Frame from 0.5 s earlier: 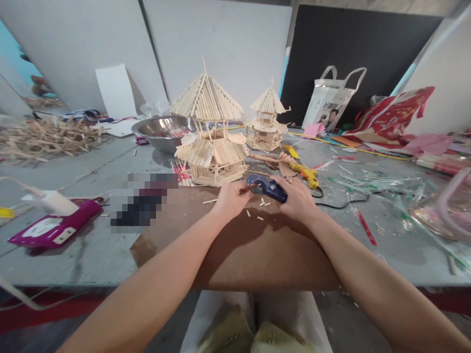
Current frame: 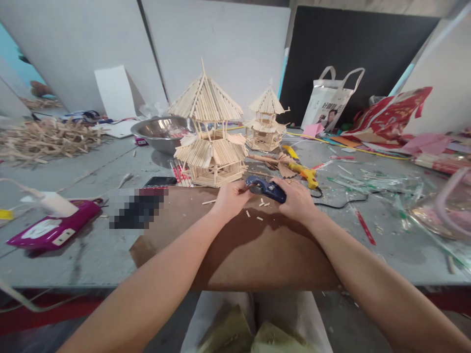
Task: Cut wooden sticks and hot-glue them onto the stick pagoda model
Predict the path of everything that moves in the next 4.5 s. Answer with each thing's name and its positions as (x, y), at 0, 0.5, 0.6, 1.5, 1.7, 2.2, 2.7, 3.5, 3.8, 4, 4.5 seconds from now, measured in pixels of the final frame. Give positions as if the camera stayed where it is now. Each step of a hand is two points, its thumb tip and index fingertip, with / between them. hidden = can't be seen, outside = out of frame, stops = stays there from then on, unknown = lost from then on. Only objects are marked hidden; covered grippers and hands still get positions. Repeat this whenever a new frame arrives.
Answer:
blue-handled cutting pliers: (269, 188) (268, 189) (267, 189) (267, 190) (267, 190) (277, 180) (268, 189) stops
right hand: (279, 200)/(270, 182) (277, 202)/(273, 188) (277, 202)/(274, 191) (277, 203)/(275, 193) (277, 202)/(276, 193) (282, 195)/(279, 180) (278, 202)/(272, 184) (278, 202)/(272, 186) (278, 202)/(273, 188) (279, 203)/(275, 190) (275, 202)/(275, 194)

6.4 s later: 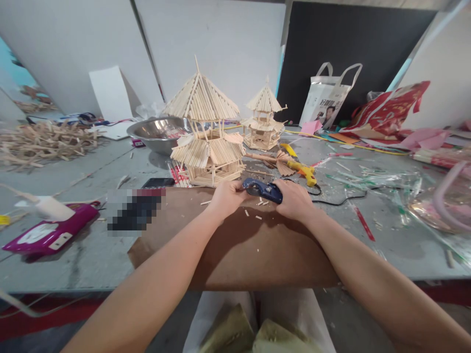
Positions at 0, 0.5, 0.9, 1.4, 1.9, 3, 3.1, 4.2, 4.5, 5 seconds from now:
blue-handled cutting pliers: (265, 190) (266, 190) (265, 190) (270, 184) (274, 180) stops
right hand: (275, 202)/(271, 187) (277, 202)/(274, 193) (275, 202)/(274, 192) (278, 198)/(278, 188) (281, 195)/(280, 178) stops

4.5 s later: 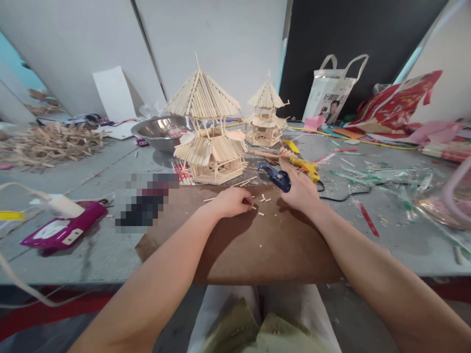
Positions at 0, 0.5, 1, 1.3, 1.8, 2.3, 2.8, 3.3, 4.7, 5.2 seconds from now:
blue-handled cutting pliers: (277, 176) (276, 177) (276, 177) (276, 176) (275, 177) (275, 177) (276, 177) (274, 180) (270, 183) (268, 184)
short wooden stick piece: hidden hidden hidden hidden hidden hidden (261, 189) (256, 181) (253, 186) (250, 183)
left hand: (251, 208)/(252, 207) (259, 214)/(256, 211) (262, 205)/(260, 206) (255, 197)/(253, 198) (251, 196)/(252, 197) (265, 201)/(261, 199) (262, 191)/(260, 193) (259, 185)/(255, 190) (258, 189)/(257, 191) (258, 181)/(254, 186)
right hand: (282, 190)/(283, 172) (282, 190)/(282, 173) (282, 190)/(282, 173) (283, 192)/(282, 173) (284, 192)/(282, 174) (283, 191)/(281, 174) (281, 191)/(280, 171) (274, 193)/(273, 175) stops

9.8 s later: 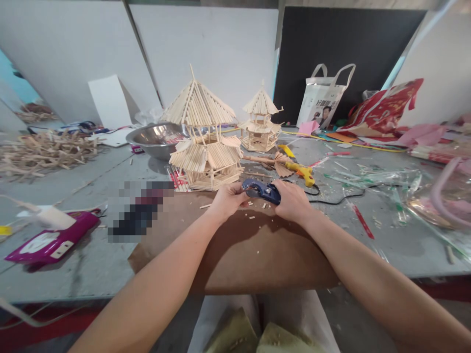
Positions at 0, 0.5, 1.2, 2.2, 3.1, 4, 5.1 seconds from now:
blue-handled cutting pliers: (264, 191) (264, 191) (271, 184) (271, 184) (272, 183) (278, 181) (270, 191)
right hand: (273, 202)/(270, 190) (274, 203)/(273, 193) (279, 199)/(277, 185) (277, 198)/(277, 181) (276, 195)/(277, 179) (274, 193)/(273, 182) (269, 201)/(266, 187)

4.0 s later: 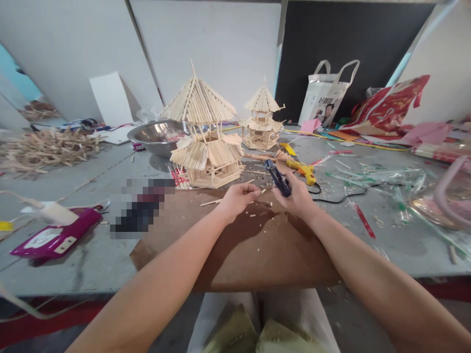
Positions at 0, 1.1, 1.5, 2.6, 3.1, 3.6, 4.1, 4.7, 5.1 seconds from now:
blue-handled cutting pliers: (279, 179) (271, 189) (266, 190) (268, 188) (266, 189) (266, 189) (266, 189) (271, 185) (267, 188)
short wooden stick piece: (261, 190) (260, 192) (252, 190) (248, 187) (247, 188) (247, 189) (247, 188) (250, 182) (248, 188)
left hand: (263, 192)/(261, 197) (266, 195)/(264, 201) (260, 191)/(257, 193) (250, 188)/(250, 201) (248, 190)/(250, 200) (248, 191)/(250, 200) (249, 191)/(250, 200) (253, 189)/(254, 191) (247, 191)/(250, 196)
right hand: (275, 191)/(274, 180) (270, 199)/(267, 185) (269, 201)/(265, 185) (276, 201)/(270, 183) (277, 201)/(270, 185) (277, 201)/(271, 187) (276, 202)/(273, 190) (277, 199)/(274, 184) (275, 201)/(271, 185)

